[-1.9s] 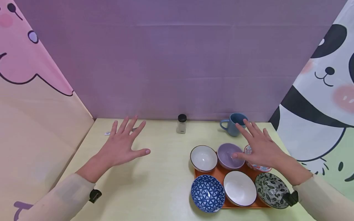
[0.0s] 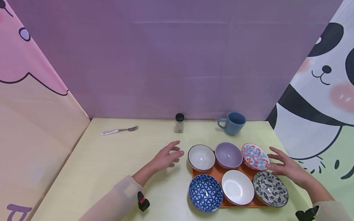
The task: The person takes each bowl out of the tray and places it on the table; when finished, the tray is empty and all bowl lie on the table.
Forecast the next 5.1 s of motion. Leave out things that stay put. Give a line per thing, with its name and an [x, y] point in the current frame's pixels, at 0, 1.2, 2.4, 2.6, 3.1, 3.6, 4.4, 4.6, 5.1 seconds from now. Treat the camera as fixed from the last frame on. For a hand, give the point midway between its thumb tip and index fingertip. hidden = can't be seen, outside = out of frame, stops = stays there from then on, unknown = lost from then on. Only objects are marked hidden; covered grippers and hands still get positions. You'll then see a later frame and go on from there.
small white bowl with dark rim: [201, 158] [201, 158] [201, 160] [200, 158] [190, 152] [177, 152] [165, 155] stops
purple bowl: [228, 156] [228, 156] [228, 156] [227, 156] [224, 156] [222, 156] [219, 157] [219, 157] [215, 157]
red and blue floral bowl: [256, 157] [256, 157] [256, 156] [255, 157] [252, 158] [250, 158] [248, 160] [247, 160] [243, 159]
left hand: [177, 145] [188, 153] [186, 152] [184, 151] [174, 145] [162, 147] [150, 150] stops
right hand: [260, 154] [258, 161] [259, 160] [259, 158] [257, 158] [255, 158] [252, 159] stops

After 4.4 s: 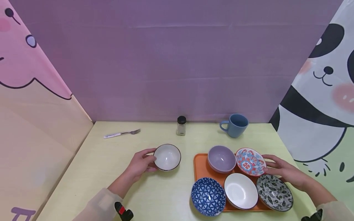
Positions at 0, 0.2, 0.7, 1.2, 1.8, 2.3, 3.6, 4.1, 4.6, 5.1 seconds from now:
left hand: [152, 153] [151, 153] [149, 154] [150, 155] [148, 144] [170, 133] [200, 152] stops

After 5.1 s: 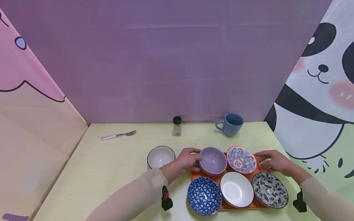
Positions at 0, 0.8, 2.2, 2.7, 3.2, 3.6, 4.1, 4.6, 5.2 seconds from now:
purple bowl: [212, 161] [207, 151] [147, 147] [136, 153] [129, 156] [128, 161] stops
left hand: [196, 154] [189, 144] [131, 143] [121, 149] [114, 154] [113, 159] [114, 160] [114, 161] [110, 141]

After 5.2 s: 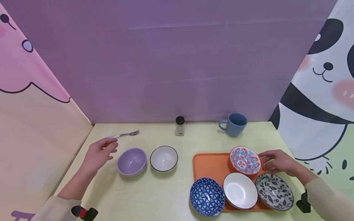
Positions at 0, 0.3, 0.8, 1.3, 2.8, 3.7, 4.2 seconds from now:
left hand: [114, 141] [132, 131] [167, 128] [194, 138] [225, 155] [227, 155] [228, 155]

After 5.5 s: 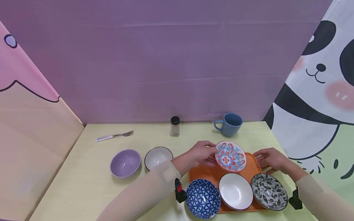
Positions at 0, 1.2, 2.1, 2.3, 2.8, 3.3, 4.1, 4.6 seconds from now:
red and blue floral bowl: [230, 157] [197, 147] [155, 148] [145, 147] [116, 151] [92, 158] [89, 169] [88, 171]
left hand: [212, 148] [179, 140] [138, 144] [128, 144] [99, 150] [75, 160] [73, 171] [72, 173]

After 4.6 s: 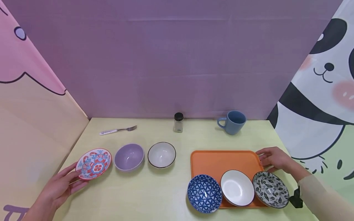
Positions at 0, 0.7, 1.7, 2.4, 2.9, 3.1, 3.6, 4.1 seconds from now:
left hand: [78, 165] [77, 164] [83, 148] [131, 155] [158, 172] [167, 177] [177, 182] [183, 184]

